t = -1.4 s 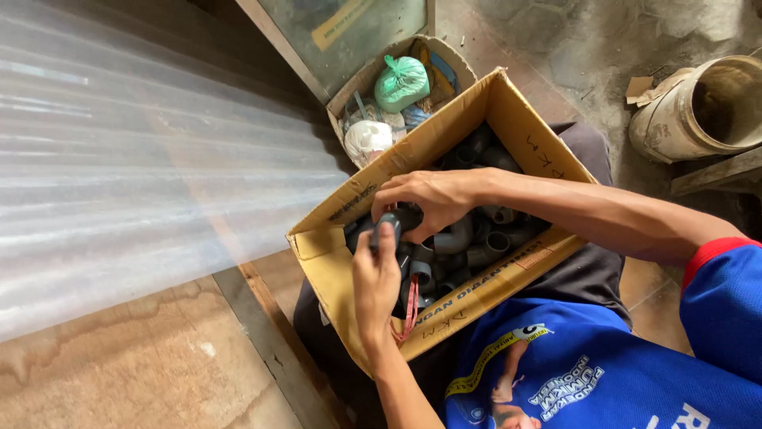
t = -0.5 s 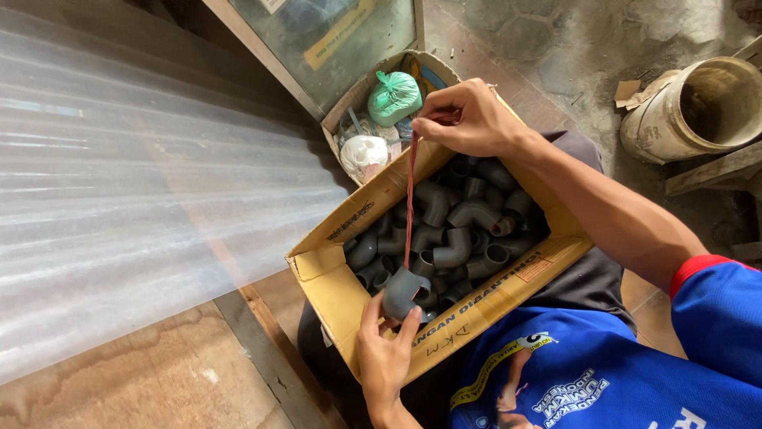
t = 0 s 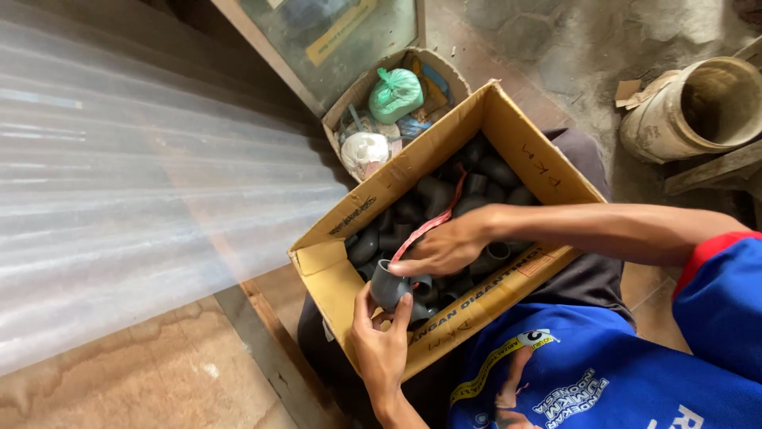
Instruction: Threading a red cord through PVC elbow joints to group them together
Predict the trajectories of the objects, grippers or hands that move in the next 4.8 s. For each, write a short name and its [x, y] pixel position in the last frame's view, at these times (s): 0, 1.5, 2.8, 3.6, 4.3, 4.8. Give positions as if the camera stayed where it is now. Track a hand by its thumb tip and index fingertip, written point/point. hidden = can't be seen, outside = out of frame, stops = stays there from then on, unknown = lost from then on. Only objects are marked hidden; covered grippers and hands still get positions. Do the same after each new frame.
red cord: [429, 226] [355, 260] [356, 279] [396, 279] [418, 323] [434, 279]
gray PVC elbow: [391, 286] hidden [442, 292] stops
gray PVC elbow: hidden hidden [405, 237] [408, 238] [377, 284] [416, 300]
left hand: [407, 296]/[383, 279] [364, 286]/[383, 278] [358, 304]/[382, 303] [389, 292]/[410, 296] [347, 300]/[373, 303] [436, 307]/[417, 284]
right hand: [394, 275]/[435, 274] [398, 325]/[411, 317] [427, 249]/[397, 236] [431, 250]/[393, 238] [410, 284]/[402, 272] [451, 268]/[469, 278]

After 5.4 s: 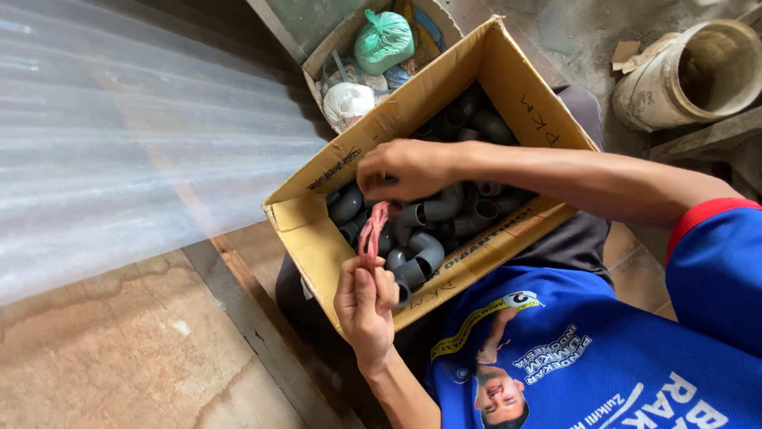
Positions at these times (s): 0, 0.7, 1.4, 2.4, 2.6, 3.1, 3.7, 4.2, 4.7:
red cord: [371, 236] [351, 240] [352, 240] [375, 252] [369, 250] [351, 245] [328, 238] [333, 236] [345, 227]
gray PVC elbow: hidden [385, 191] [396, 185] [381, 213] [378, 222] [394, 270] [386, 289] stops
gray PVC elbow: hidden hidden hidden hidden hidden hidden hidden [380, 175] [365, 188]
left hand: [362, 273]/[381, 267] [342, 278]/[364, 272] [342, 276]/[364, 269] [334, 236]/[384, 216] [366, 234]/[388, 235] [411, 286]/[400, 248] [344, 266]/[361, 256] [342, 270]/[360, 263] [349, 266]/[368, 266]
right hand: [368, 196]/[370, 195] [400, 199]/[380, 181] [404, 169]/[406, 185] [395, 182]/[361, 193] [391, 202]/[370, 201] [424, 284]/[451, 278] [407, 193]/[408, 180] [383, 195]/[368, 173] [372, 210]/[358, 183]

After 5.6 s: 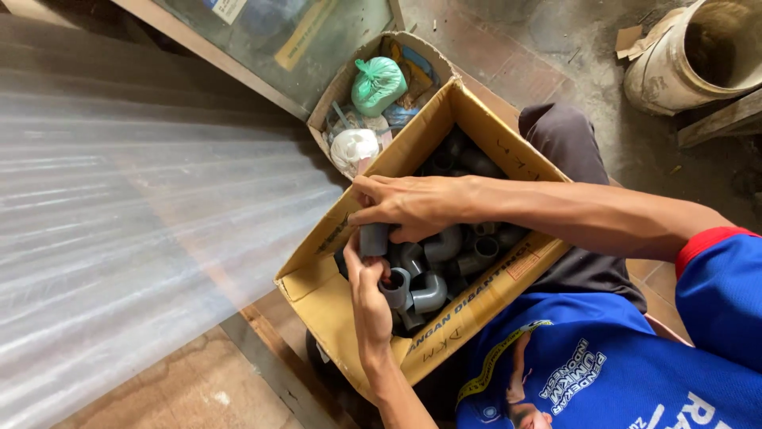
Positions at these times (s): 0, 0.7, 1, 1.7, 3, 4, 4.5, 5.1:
red cord: hidden [383, 280] [383, 294] [439, 249] [410, 386] [347, 166] [297, 228] [519, 385]
gray PVC elbow: [395, 288] [398, 294] [397, 302] [440, 292] hidden [463, 282] [389, 319] [436, 276]
gray PVC elbow: [374, 236] [363, 250] [375, 270] [404, 283] hidden [417, 254] [311, 278] [368, 234]
left hand: [379, 257]/[371, 227] [343, 266]/[364, 288] [362, 295]/[384, 277] [443, 288]/[436, 265] [411, 237]/[389, 220] [435, 265]/[438, 257] [310, 296]/[331, 272] [380, 241]/[373, 254]
right hand: [397, 238]/[358, 227] [389, 274]/[378, 245] [414, 278]/[427, 244] [362, 252]/[403, 261] [435, 395]/[478, 375] [365, 161]/[408, 197] [365, 294]/[390, 321] [549, 361]/[564, 381]

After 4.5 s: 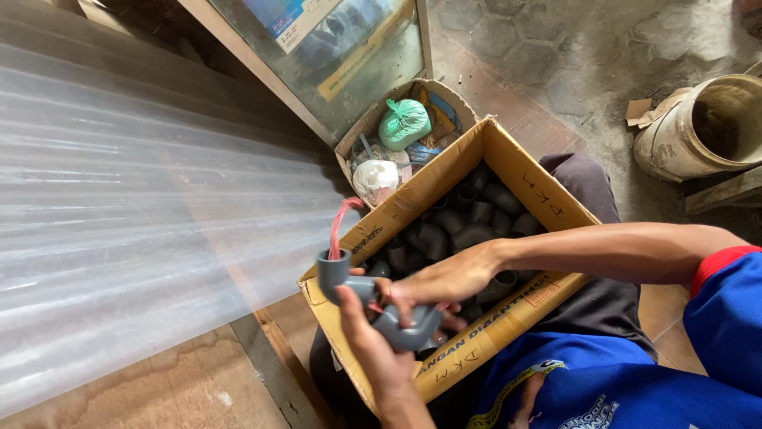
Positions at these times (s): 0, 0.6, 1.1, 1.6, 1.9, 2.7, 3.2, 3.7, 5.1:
red cord: [338, 226] [544, 389] [446, 395] [432, 362] [367, 289] [403, 159] [400, 169] [391, 216] [320, 258]
gray PVC elbow: hidden hidden hidden hidden hidden [475, 287] [481, 283] [455, 294] [403, 306]
gray PVC elbow: [408, 329] [461, 288] [449, 290] hidden hidden [463, 295] [470, 296] [407, 306] [344, 287]
gray PVC elbow: [342, 276] [392, 249] hidden hidden hidden hidden hidden hidden hidden
left hand: [340, 292]/[360, 275] [404, 256]/[394, 270] [442, 258]/[419, 244] [436, 271]/[413, 240] [483, 315]/[455, 275] [485, 302]/[465, 284] [490, 305]/[468, 297] [442, 304]/[419, 292] [355, 273]/[370, 277]
right hand: [397, 292]/[412, 328] [575, 365]/[588, 389] [502, 358]/[519, 391] [469, 356]/[502, 353] [419, 263]/[417, 299] [421, 166]/[414, 200] [420, 179]/[415, 213] [389, 268]/[392, 280] [410, 325]/[413, 291]

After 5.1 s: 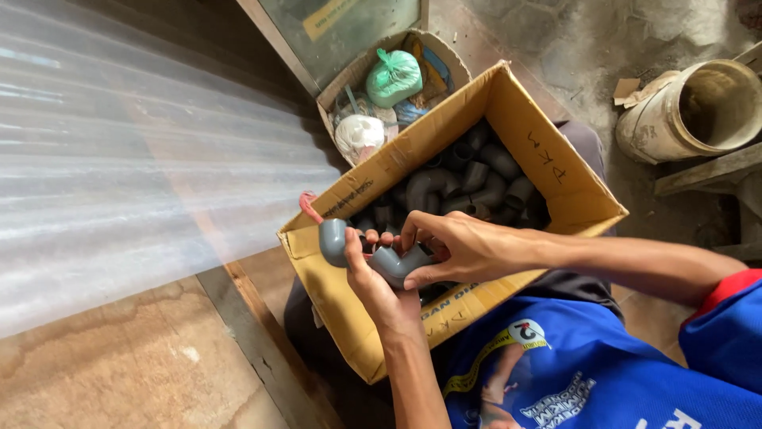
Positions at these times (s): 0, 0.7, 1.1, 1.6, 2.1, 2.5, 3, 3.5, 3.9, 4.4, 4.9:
red cord: [310, 209] [455, 276] [488, 308] [454, 289] [411, 230] [367, 147] [321, 184] [390, 188] [405, 247] [459, 290] [472, 158]
gray PVC elbow: hidden hidden hidden hidden hidden hidden hidden [403, 246] [336, 251] [358, 252] [337, 247]
gray PVC elbow: [398, 265] [383, 281] [391, 282] [377, 274] hidden hidden hidden hidden hidden hidden hidden
gray PVC elbow: [335, 241] [359, 221] [356, 214] [362, 217] [406, 187] [405, 189] stops
left hand: [348, 227]/[363, 234] [343, 214]/[371, 226] [354, 214]/[370, 219] [356, 216]/[371, 224] [407, 208]/[383, 195] [410, 211]/[388, 189] [447, 258]/[434, 242] [413, 245]/[387, 216] [306, 252]/[322, 234] [334, 244]/[346, 226] [350, 237]/[311, 236]
right hand: [406, 285]/[409, 250] [502, 266]/[517, 278] [495, 284]/[478, 244] [483, 304]/[496, 323] [439, 240]/[456, 280] [399, 163]/[379, 209] [359, 179]/[338, 224] [420, 233]/[391, 233] [456, 252]/[456, 260] [390, 280]/[402, 262] [536, 148]/[528, 186]

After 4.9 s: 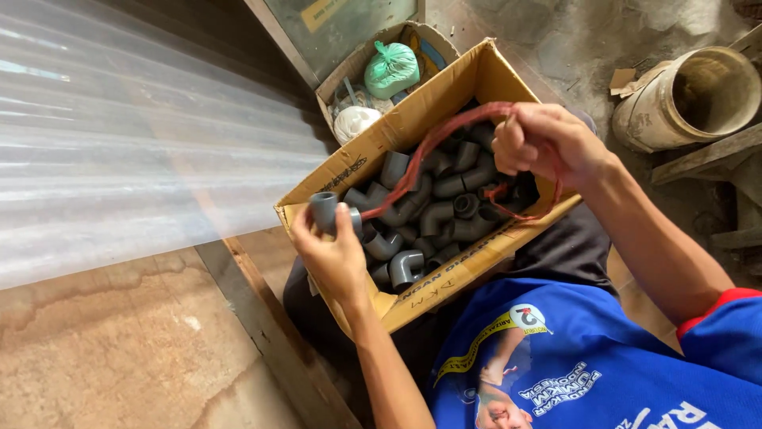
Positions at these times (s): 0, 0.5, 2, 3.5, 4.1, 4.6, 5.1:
red cord: [458, 122] [432, 166] [441, 273] [445, 267] [449, 265] [435, 247] [440, 244]
gray PVC elbow: hidden hidden [366, 198] [365, 200] [366, 199] [345, 200] [362, 192]
left hand: [344, 206]/[308, 205] [356, 220]/[331, 218] [340, 213]/[348, 213] [352, 202]/[351, 197] [357, 207]/[369, 220] [340, 205]/[341, 210] [366, 205]/[350, 199]
right hand: [518, 109]/[512, 147] [437, 180]/[425, 202] [384, 183]/[383, 178] [371, 186]/[358, 179] [400, 191]/[387, 188] [446, 155]/[421, 126] [375, 159]/[362, 175]

